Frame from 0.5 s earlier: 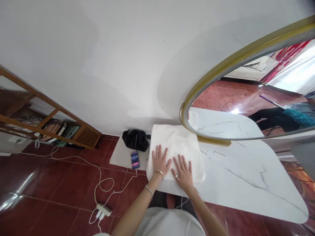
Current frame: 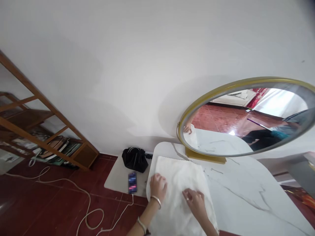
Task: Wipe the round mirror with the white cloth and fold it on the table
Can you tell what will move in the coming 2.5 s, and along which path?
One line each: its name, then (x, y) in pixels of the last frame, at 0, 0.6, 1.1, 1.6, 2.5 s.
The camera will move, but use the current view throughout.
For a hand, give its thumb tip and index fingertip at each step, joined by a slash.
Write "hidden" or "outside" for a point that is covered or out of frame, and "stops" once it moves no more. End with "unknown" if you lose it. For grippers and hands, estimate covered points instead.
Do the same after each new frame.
white cloth: (181, 195) (164, 189) (186, 183) (237, 170) (225, 118)
left hand: (165, 185)/(166, 181) (140, 171)/(141, 175) unknown
right hand: (184, 195)/(183, 196) (164, 190)/(162, 183) unknown

